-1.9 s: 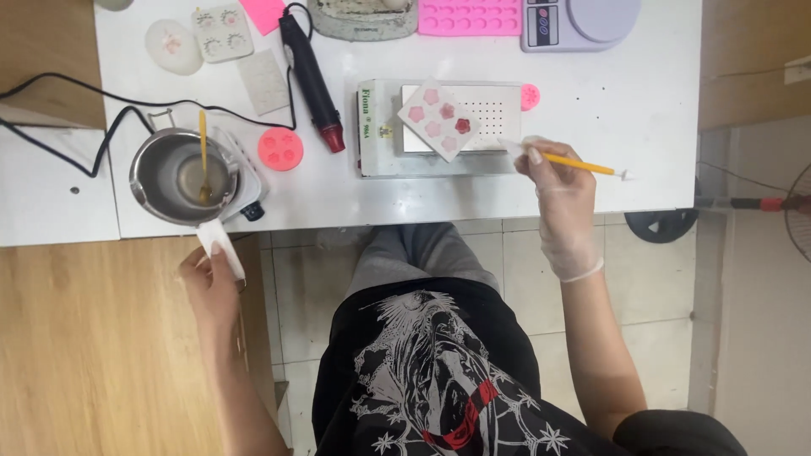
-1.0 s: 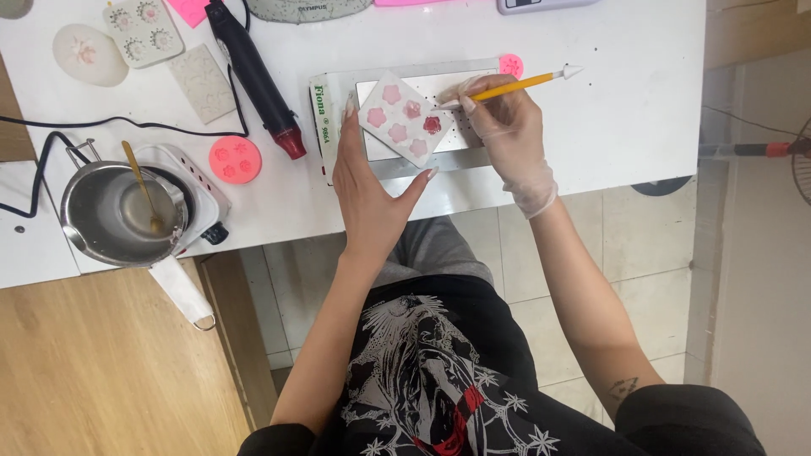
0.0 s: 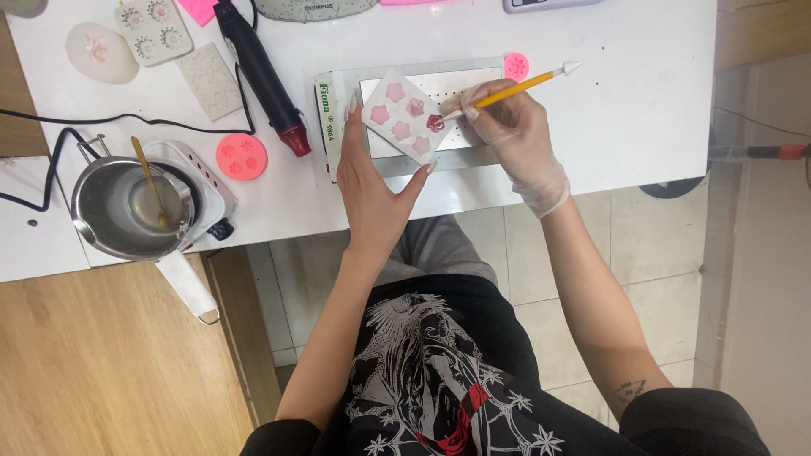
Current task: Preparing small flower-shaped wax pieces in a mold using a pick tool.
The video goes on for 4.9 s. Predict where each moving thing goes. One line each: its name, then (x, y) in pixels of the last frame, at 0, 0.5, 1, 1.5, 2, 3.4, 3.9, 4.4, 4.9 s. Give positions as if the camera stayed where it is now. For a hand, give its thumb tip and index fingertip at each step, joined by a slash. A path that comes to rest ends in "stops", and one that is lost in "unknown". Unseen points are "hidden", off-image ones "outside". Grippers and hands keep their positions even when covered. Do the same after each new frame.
yellow double-ended pick tool: (508, 92) (512, 87) (367, 132) (236, 186) (224, 199) (505, 165) (532, 128) (521, 126) (510, 123)
white six-flower silicone mold: (407, 118) (401, 110) (400, 97) (400, 97) (400, 97) (400, 97) (405, 124) stops
steel melting pot with white handle: (132, 209) (132, 209) (132, 209) (158, 201) (155, 206) (132, 201) stops
left hand: (431, 166)/(354, 110) (426, 179)/(346, 125) (200, 280)/(131, 290) (195, 274)/(218, 261) (190, 275)/(218, 257) (267, 220)/(222, 197) (397, 152)/(335, 98) (410, 157)/(345, 99) (409, 159)/(344, 100)
right hand: (470, 111)/(470, 100) (479, 97)/(474, 88) (342, 145)/(337, 139) (215, 194)/(213, 197) (211, 210)/(209, 201) (483, 158)/(472, 152) (528, 120)/(513, 109) (515, 115)/(499, 108) (503, 111)/(487, 107)

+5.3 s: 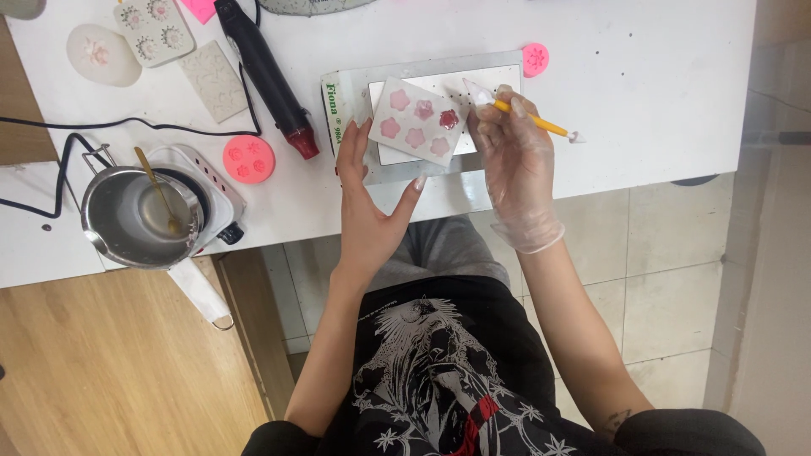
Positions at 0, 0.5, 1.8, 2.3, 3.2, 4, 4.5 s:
yellow double-ended pick tool: (526, 117) (520, 79) (513, 116) (513, 119) (548, 93) (292, 184) (240, 183)
white six-flower silicone mold: (418, 123) (416, 118) (411, 117) (409, 120) (408, 115) (401, 100) (401, 100)
steel melting pot with white handle: (141, 218) (141, 218) (141, 218) (141, 218) (141, 218) (157, 197) (154, 200)
left hand: (422, 181)/(349, 122) (431, 203)/(364, 144) (426, 204)/(372, 147) (426, 203)/(372, 148) (422, 206)/(367, 152) (189, 276)/(194, 266) (202, 261)/(232, 248)
right hand: (519, 101)/(500, 96) (513, 66)/(487, 58) (488, 104)/(476, 102) (489, 107)/(477, 104) (543, 74)/(516, 71) (274, 182)/(258, 181) (217, 188)/(215, 190)

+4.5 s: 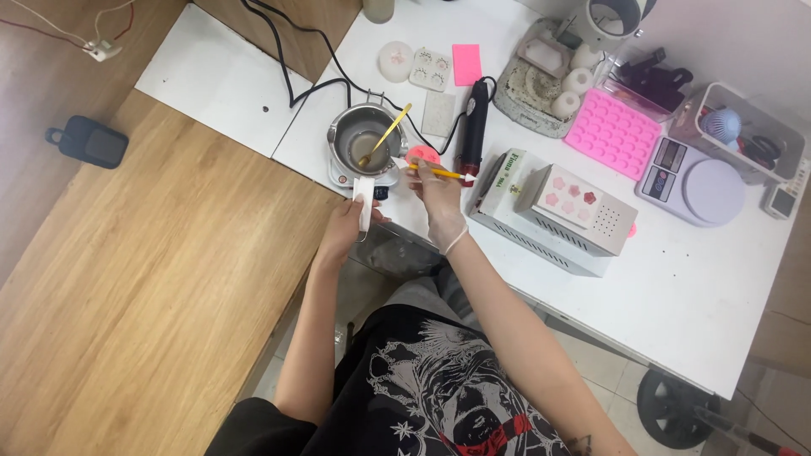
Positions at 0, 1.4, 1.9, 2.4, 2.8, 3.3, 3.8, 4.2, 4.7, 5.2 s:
yellow double-ended pick tool: (435, 171) (629, 284) (704, 253) (700, 223) (704, 220) (706, 218) (709, 224) (714, 225) (673, 201) (455, 161)
white six-flower silicone mold: (569, 199) (569, 199) (569, 199) (572, 210) (577, 206) (582, 205) (589, 206) (578, 179) stops
steel melting pot with white handle: (366, 139) (363, 125) (377, 123) (377, 123) (377, 123) (377, 123) (377, 123) (377, 123) (377, 123) (367, 131)
left hand: (359, 196)/(378, 205) (356, 182)/(340, 178) (527, 211)/(515, 157) (585, 232)/(578, 167) (582, 228)/(573, 166) (581, 232)/(571, 168) (581, 232)/(572, 170) (577, 231)/(570, 173) (440, 188)/(425, 160) (367, 186)/(369, 187)
right hand: (422, 162)/(413, 163) (623, 269)/(607, 269) (689, 234)/(673, 229) (680, 204)/(661, 206) (685, 201)/(661, 204) (688, 199)/(660, 203) (688, 209)/(667, 210) (704, 209)/(682, 208) (661, 182)/(647, 168) (445, 148)/(428, 141)

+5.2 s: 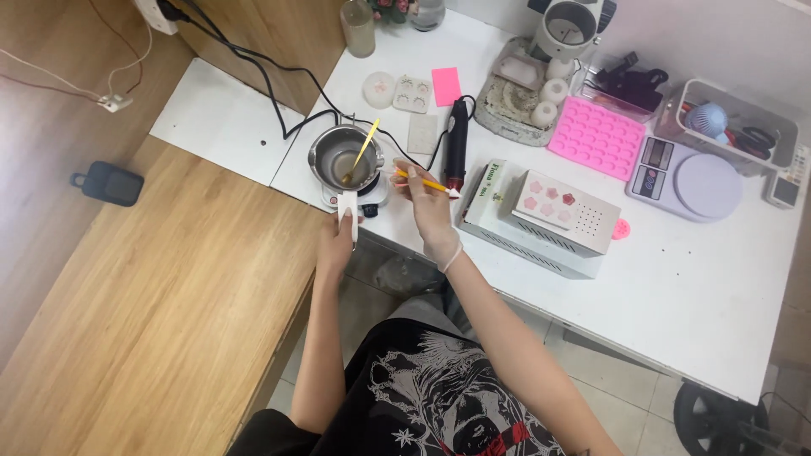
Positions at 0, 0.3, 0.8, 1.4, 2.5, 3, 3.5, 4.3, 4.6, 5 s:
yellow double-ended pick tool: (423, 181) (398, 185) (410, 187) (438, 217) (469, 260) (470, 260) (472, 265) (476, 270) stops
steel melting pot with white handle: (345, 160) (343, 159) (339, 156) (331, 152) (341, 132) stops
left hand: (346, 210)/(350, 212) (341, 211)/(358, 220) (339, 208)/(360, 219) (332, 206)/(314, 198) (397, 200)/(365, 166) (398, 200)/(366, 170) (396, 199)/(362, 169) (406, 207)/(380, 177) (399, 208)/(375, 170) (382, 203)/(366, 168)
right hand: (412, 170)/(397, 165) (388, 182)/(379, 170) (401, 178)/(390, 174) (433, 207)/(417, 204) (466, 249)/(448, 246) (469, 250)/(450, 247) (471, 254)/(453, 251) (475, 258)/(457, 256) stops

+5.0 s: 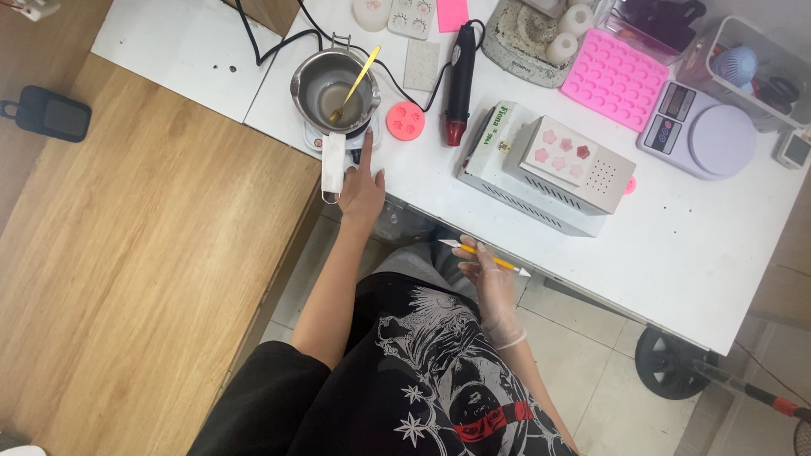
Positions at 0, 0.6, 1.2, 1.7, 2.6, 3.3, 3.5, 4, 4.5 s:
yellow double-ended pick tool: (484, 257) (487, 257) (490, 258) (491, 254) (497, 258) (494, 264) (497, 265) (504, 270) (510, 273)
left hand: (381, 174)/(365, 132) (395, 174)/(387, 132) (326, 87)/(327, 81) (436, 167)/(431, 134) (434, 173)/(427, 135) (404, 129)/(408, 132) (362, 95)/(369, 95) (349, 92)/(347, 88) (339, 94)/(339, 87)
right hand: (482, 244)/(462, 240) (485, 245)/(466, 242) (488, 246)/(470, 241) (489, 242)/(469, 237) (496, 247)/(477, 242) (493, 251)/(474, 246) (495, 254)/(475, 248) (504, 261)/(483, 254) (510, 265)/(491, 254)

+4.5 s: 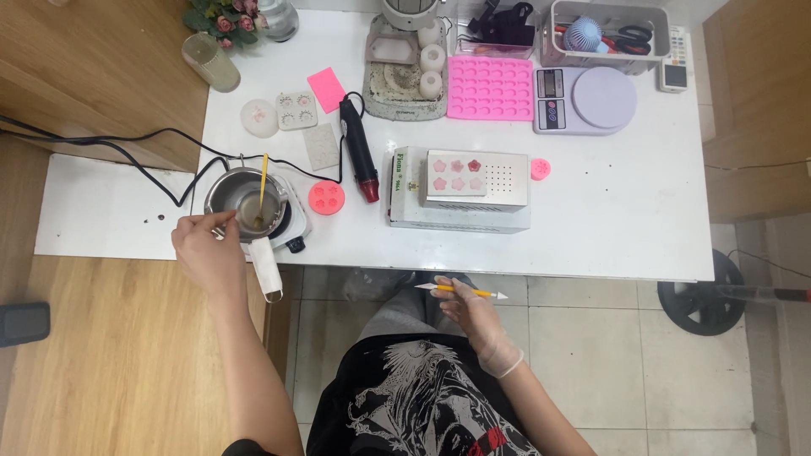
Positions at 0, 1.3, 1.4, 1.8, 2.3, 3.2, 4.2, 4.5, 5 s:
yellow double-ended pick tool: (461, 290) (540, 216) (552, 199) (544, 187) (544, 189) (546, 189) (593, 248) (628, 262) (620, 252)
left hand: (234, 221)/(232, 216) (421, 226)/(396, 190) (432, 224)/(402, 183) (441, 222)/(410, 173) (440, 224)/(409, 180) (433, 231)/(406, 190) (414, 275)/(409, 253) (416, 289)/(412, 263) (398, 307)/(393, 282)
right hand: (457, 283)/(439, 281) (537, 206)/(520, 208) (548, 187)/(530, 189) (536, 171)/(520, 182) (537, 173)/(521, 179) (537, 173)/(522, 181) (600, 231)/(572, 232) (638, 244)/(606, 243) (631, 235)/(600, 231)

